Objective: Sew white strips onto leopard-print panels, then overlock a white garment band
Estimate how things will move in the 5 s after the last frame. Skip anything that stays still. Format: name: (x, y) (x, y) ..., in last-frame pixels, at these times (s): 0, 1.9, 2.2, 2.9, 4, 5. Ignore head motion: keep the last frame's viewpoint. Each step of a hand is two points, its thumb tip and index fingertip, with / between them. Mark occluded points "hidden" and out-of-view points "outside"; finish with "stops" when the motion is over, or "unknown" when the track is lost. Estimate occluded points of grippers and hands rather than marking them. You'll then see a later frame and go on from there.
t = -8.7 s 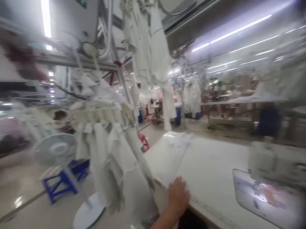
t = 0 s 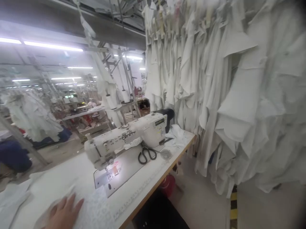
white fabric strip: hidden hidden hidden (176, 226) (170, 207) (120, 215)

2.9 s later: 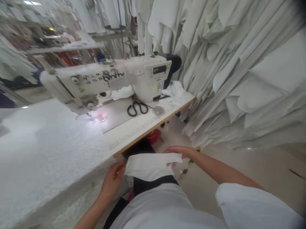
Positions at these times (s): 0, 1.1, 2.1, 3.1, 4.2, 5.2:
leopard-print fabric panel: (50, 153) (50, 153) (50, 153) (50, 153) (50, 153) (50, 159)
white fabric strip: (153, 165) (150, 154) (100, 156) (103, 156) (102, 153) (101, 153)
right hand: (166, 147)/(163, 157) (169, 134)/(169, 138) (112, 179)/(111, 182) (115, 186)/(118, 192) (112, 175)/(116, 179) (111, 178)/(111, 183)

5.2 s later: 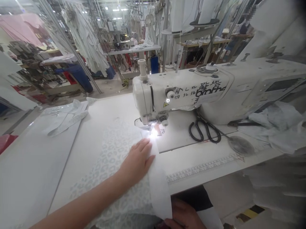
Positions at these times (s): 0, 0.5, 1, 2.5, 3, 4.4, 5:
leopard-print fabric panel: (120, 172) (119, 176) (117, 164) (115, 171) (112, 169) (118, 176) (117, 188)
white fabric strip: (158, 175) (157, 171) (159, 174) (154, 171) (155, 163) (164, 187) (167, 203)
left hand: (152, 155)/(154, 146) (152, 147)/(152, 137) (153, 165)/(153, 151) (147, 137)/(146, 129) (154, 214)/(168, 191) outside (158, 212)/(161, 196)
right hand: (167, 220)/(164, 224) (168, 210)/(169, 222) (172, 219)/outside (160, 154)/(155, 159) (179, 212)/(171, 207) outside outside

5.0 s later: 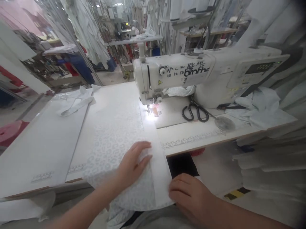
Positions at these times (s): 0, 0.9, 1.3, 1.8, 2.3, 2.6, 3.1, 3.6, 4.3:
leopard-print fabric panel: (120, 149) (114, 122) (115, 114) (115, 105) (115, 103) (114, 102) (116, 103) (121, 142) (125, 143)
white fabric strip: (157, 156) (148, 126) (145, 113) (142, 105) (142, 104) (141, 103) (139, 104) (122, 120) (119, 118)
left hand: (150, 160)/(153, 152) (144, 134)/(147, 127) (145, 130)/(149, 126) (144, 121)/(148, 116) (143, 118)/(146, 116) (143, 118)/(146, 116) (120, 105)/(118, 105) (141, 128)/(141, 131) (145, 124)/(149, 116)
right hand: (175, 193)/(170, 199) (158, 140)/(156, 147) (154, 126)/(153, 131) (151, 119)/(149, 119) (152, 119)/(148, 116) (152, 119)/(148, 117) (157, 114)/(154, 112) (151, 133)/(148, 121) (152, 126)/(149, 119)

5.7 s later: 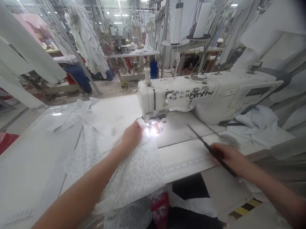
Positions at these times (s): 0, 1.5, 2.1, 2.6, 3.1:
leopard-print fabric panel: (122, 169) (97, 185) (100, 184) (98, 178) (98, 179)
white fabric strip: (115, 140) (123, 157) (122, 165) (120, 161) (120, 160)
black scissors: (213, 153) (187, 223) (183, 222) (181, 221) (178, 219)
left hand: (143, 127)/(140, 128) (162, 192)/(164, 188) (170, 208)/(174, 206) (147, 186)/(147, 184) (149, 189)/(150, 186)
right hand: (207, 156)/(210, 157) outside/(190, 222) outside outside/(191, 226) (176, 226)/(185, 218)

